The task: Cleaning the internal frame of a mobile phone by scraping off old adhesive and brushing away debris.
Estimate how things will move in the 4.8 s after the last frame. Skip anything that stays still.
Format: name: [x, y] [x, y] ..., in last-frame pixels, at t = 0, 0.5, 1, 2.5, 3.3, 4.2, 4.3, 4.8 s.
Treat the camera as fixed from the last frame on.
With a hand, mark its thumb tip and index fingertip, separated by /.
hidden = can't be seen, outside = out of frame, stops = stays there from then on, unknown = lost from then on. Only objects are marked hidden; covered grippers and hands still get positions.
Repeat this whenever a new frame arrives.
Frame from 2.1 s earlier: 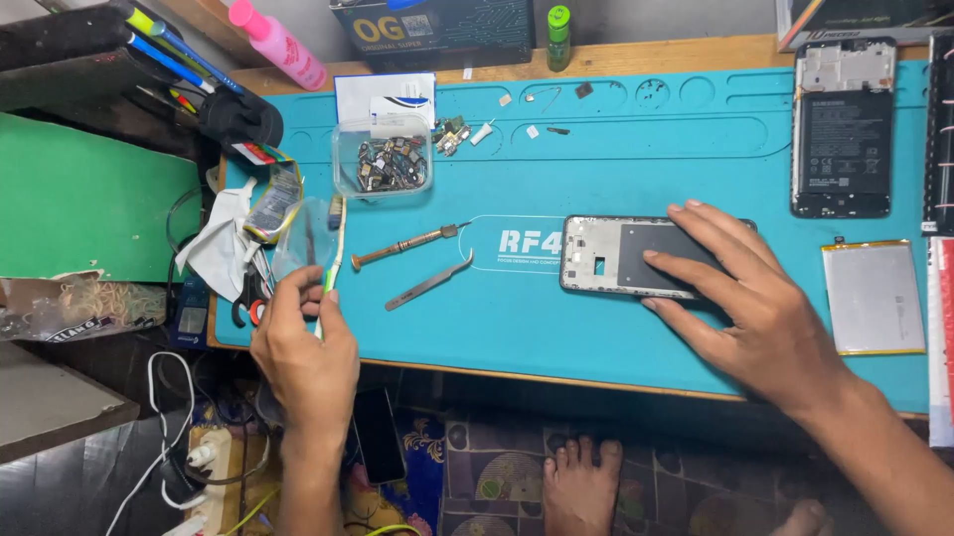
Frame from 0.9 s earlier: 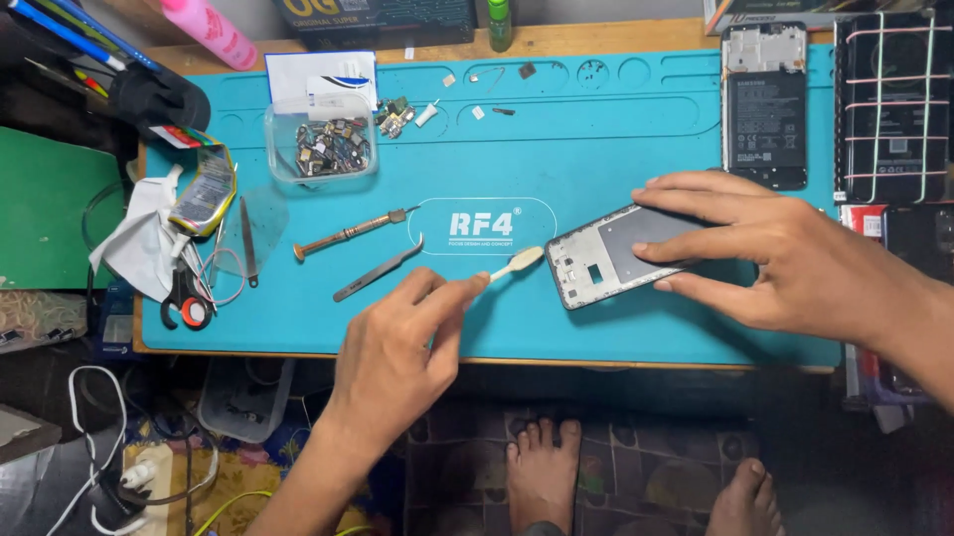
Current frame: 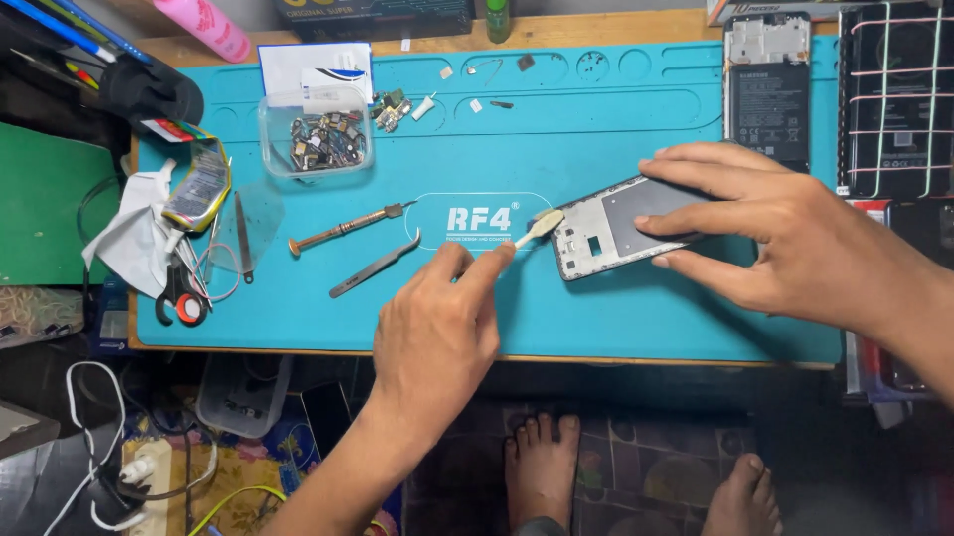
green and white toothbrush: [499, 259] [498, 256] [518, 263] [506, 289] [386, 245] [338, 249] stops
curved metal tweezers: [376, 266] [376, 266] [376, 266] [376, 266] hidden [431, 261] [464, 269] [492, 274]
left hand: [471, 287]/[505, 247] [471, 292]/[504, 244] [481, 290]/[526, 249] [496, 297]/[527, 289] [376, 256]/[385, 236] [443, 256]/[448, 246] [476, 262]/[480, 258] [514, 259]/[501, 273]
right hand: [669, 261]/[642, 226] [671, 261]/[641, 228] [671, 261]/[645, 227] [669, 265]/[646, 230] [646, 269]/[640, 230] [620, 261]/[622, 232] [620, 258]/[622, 231] [614, 248]/[620, 226]

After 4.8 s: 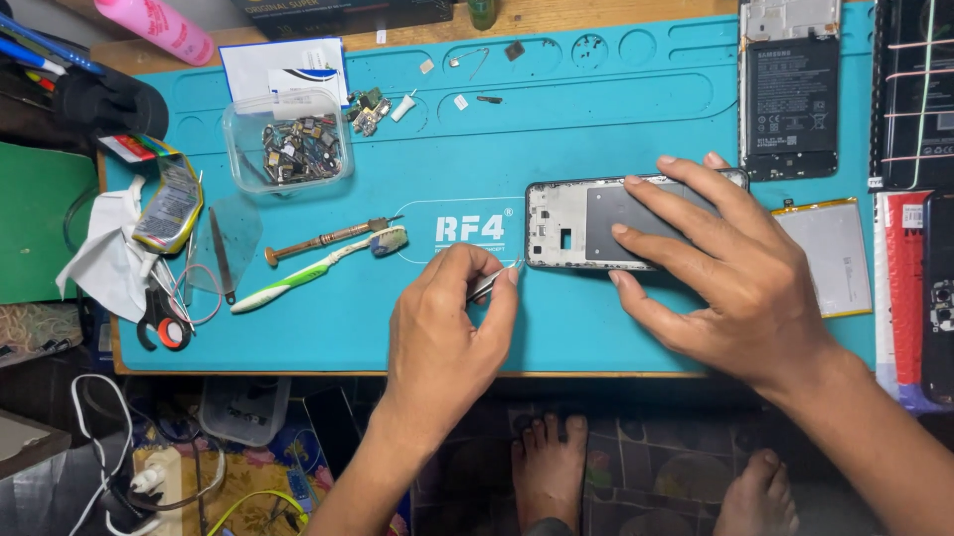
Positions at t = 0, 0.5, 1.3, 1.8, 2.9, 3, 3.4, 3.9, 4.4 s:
silver and black phone internal frame: [634, 222] [633, 222] [631, 221] [614, 245] [610, 205] stops
curved metal tweezers: [483, 289] [484, 289] [487, 268] [461, 301] [468, 266] [467, 271] [467, 270] [469, 267] [467, 261]
left hand: [505, 275]/[492, 289] [509, 274]/[495, 288] [509, 251]/[499, 265] [489, 281]/[478, 301] [492, 251]/[485, 261] [493, 255]/[486, 265] [494, 254]/[486, 264] [497, 250]/[488, 258] [497, 241]/[487, 252]
right hand: [614, 262]/[620, 238] [613, 259]/[623, 237] [604, 260]/[621, 237] [595, 286]/[608, 260] [596, 247]/[603, 218] [594, 247]/[604, 220] stops

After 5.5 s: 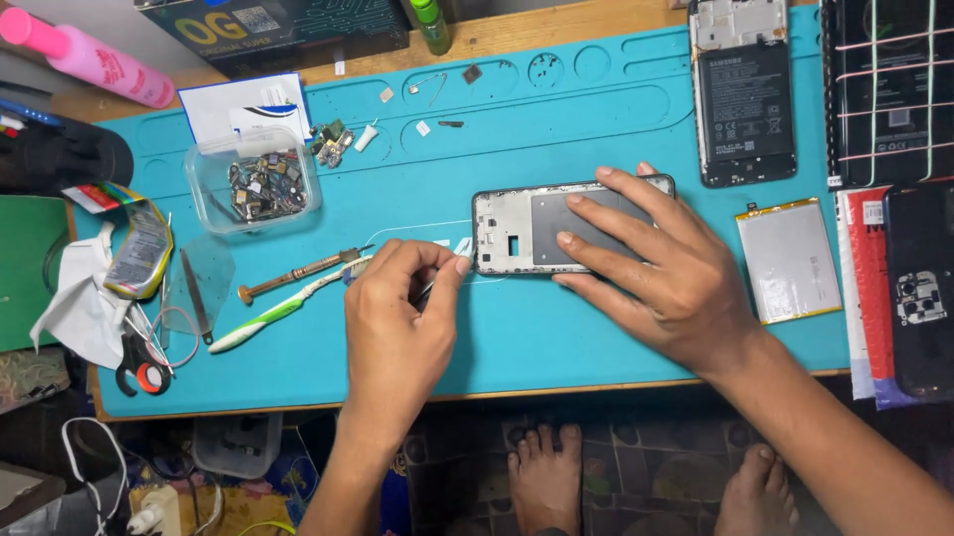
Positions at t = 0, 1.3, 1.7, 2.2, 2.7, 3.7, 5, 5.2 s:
silver and black phone internal frame: [572, 226] [568, 231] [567, 233] [567, 232] [567, 234] [568, 234] [553, 219] [563, 226]
curved metal tweezers: [429, 289] [425, 278] [424, 297] [424, 291] [423, 315] [430, 307] [415, 305] [445, 317]
left hand: [459, 260]/[456, 278] [457, 252]/[439, 282] [460, 269]/[432, 302] [460, 259]/[434, 296] [458, 287]/[439, 317] [459, 272]/[442, 303] [459, 289]/[457, 281] [484, 294]/[480, 292]
right hand: [557, 272]/[566, 241] [559, 277]/[564, 244] [559, 278]/[564, 245] [560, 277]/[563, 246] [555, 277]/[562, 249] [555, 277]/[562, 249] [600, 283]/[729, 150] [574, 257]/[634, 165]

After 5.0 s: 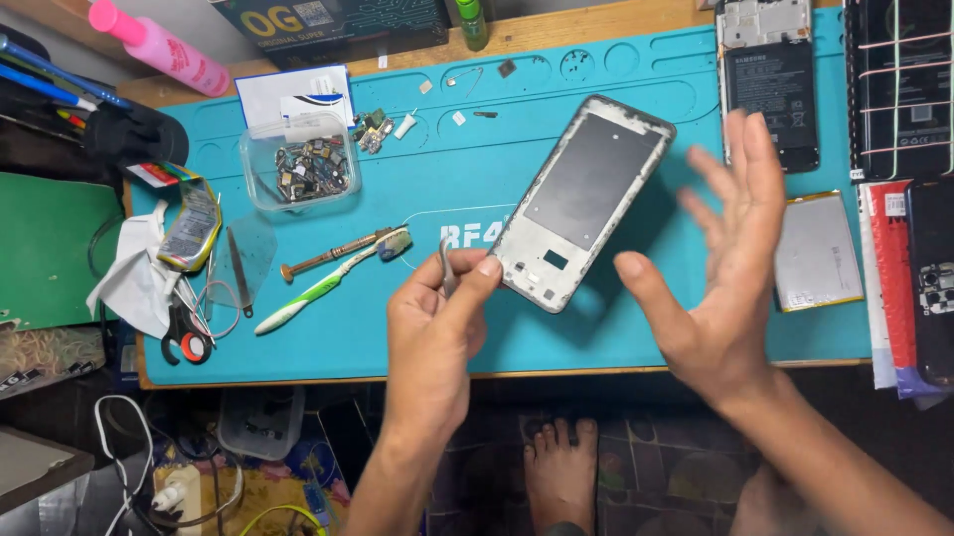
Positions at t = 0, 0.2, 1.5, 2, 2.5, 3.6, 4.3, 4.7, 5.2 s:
silver and black phone internal frame: [583, 201] [592, 208] [602, 189] [619, 200] [619, 199] [609, 192] [619, 195] stops
curved metal tweezers: [449, 280] [476, 293] [479, 314] [487, 310] [487, 308] [486, 292] [484, 306] [488, 302] [489, 299]
left hand: [491, 265]/[488, 259] [515, 271]/[510, 270] [506, 287]/[504, 302] [513, 283]/[508, 298] [512, 282]/[506, 299] [510, 268]/[500, 288] stops
right hand: [630, 256]/[757, 128] [602, 237]/[661, 153] [593, 228]/[649, 169] [586, 243]/[664, 198] [587, 243]/[668, 203] [587, 227]/[653, 190] [588, 240]/[670, 210] [586, 244]/[682, 219] [587, 236]/[677, 206]

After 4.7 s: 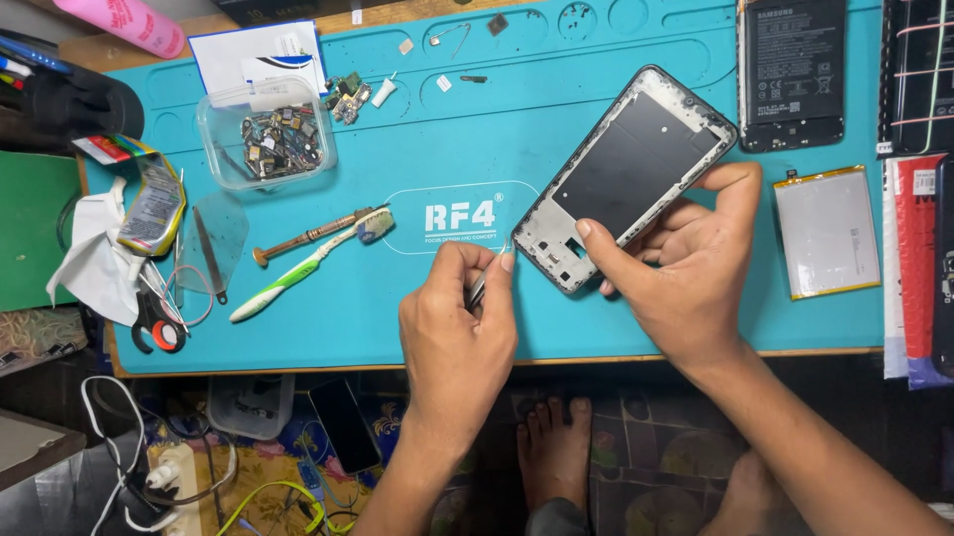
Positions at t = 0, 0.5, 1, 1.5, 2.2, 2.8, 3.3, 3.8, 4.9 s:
silver and black phone internal frame: [625, 177] [624, 170] [619, 168] [601, 167] [572, 167] stops
left hand: [503, 259]/[495, 280] [504, 255]/[493, 280] [502, 251]/[492, 280] [505, 253]/[492, 277] [507, 276]/[501, 298] [505, 279]/[499, 301] [505, 274]/[501, 298] [507, 262]/[501, 289] [508, 253]/[502, 276]
right hand: [583, 227]/[691, 201] [585, 218]/[685, 185] [585, 213]/[681, 181] [584, 198]/[639, 146] [573, 189]/[628, 88] stops

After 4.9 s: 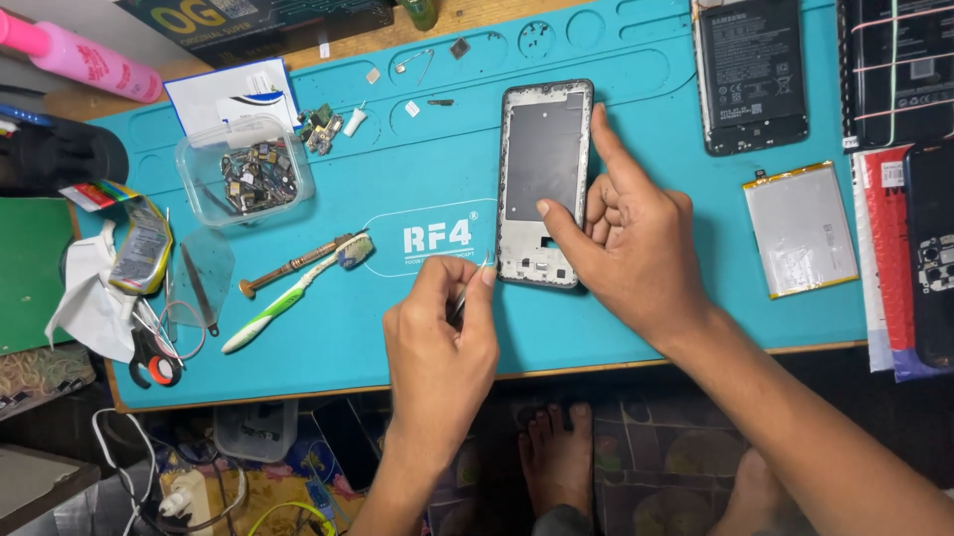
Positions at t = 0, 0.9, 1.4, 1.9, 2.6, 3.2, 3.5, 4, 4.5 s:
silver and black phone internal frame: [544, 185] [544, 185] [547, 188] [544, 187] [542, 191] [545, 187] [551, 193] [545, 217] [548, 215]
curved metal tweezers: [461, 302] [458, 277] [461, 259] [467, 248] [464, 254] [468, 244] [470, 266] [457, 288] [458, 311]
left hand: [484, 273]/[480, 295] [484, 244]/[478, 271] [489, 241]/[478, 265] [488, 241]/[484, 256] [482, 242]/[479, 259] [484, 238]/[484, 251] [489, 250]/[487, 265] [480, 269]/[485, 277] [488, 289]/[492, 302]
right hand: [546, 208]/[595, 106] [544, 209]/[596, 108] [548, 210]/[597, 108] [555, 210]/[600, 112] [552, 213]/[599, 116] [554, 210]/[599, 117] [559, 215]/[603, 113] [553, 232]/[590, 120] [556, 229]/[592, 120]

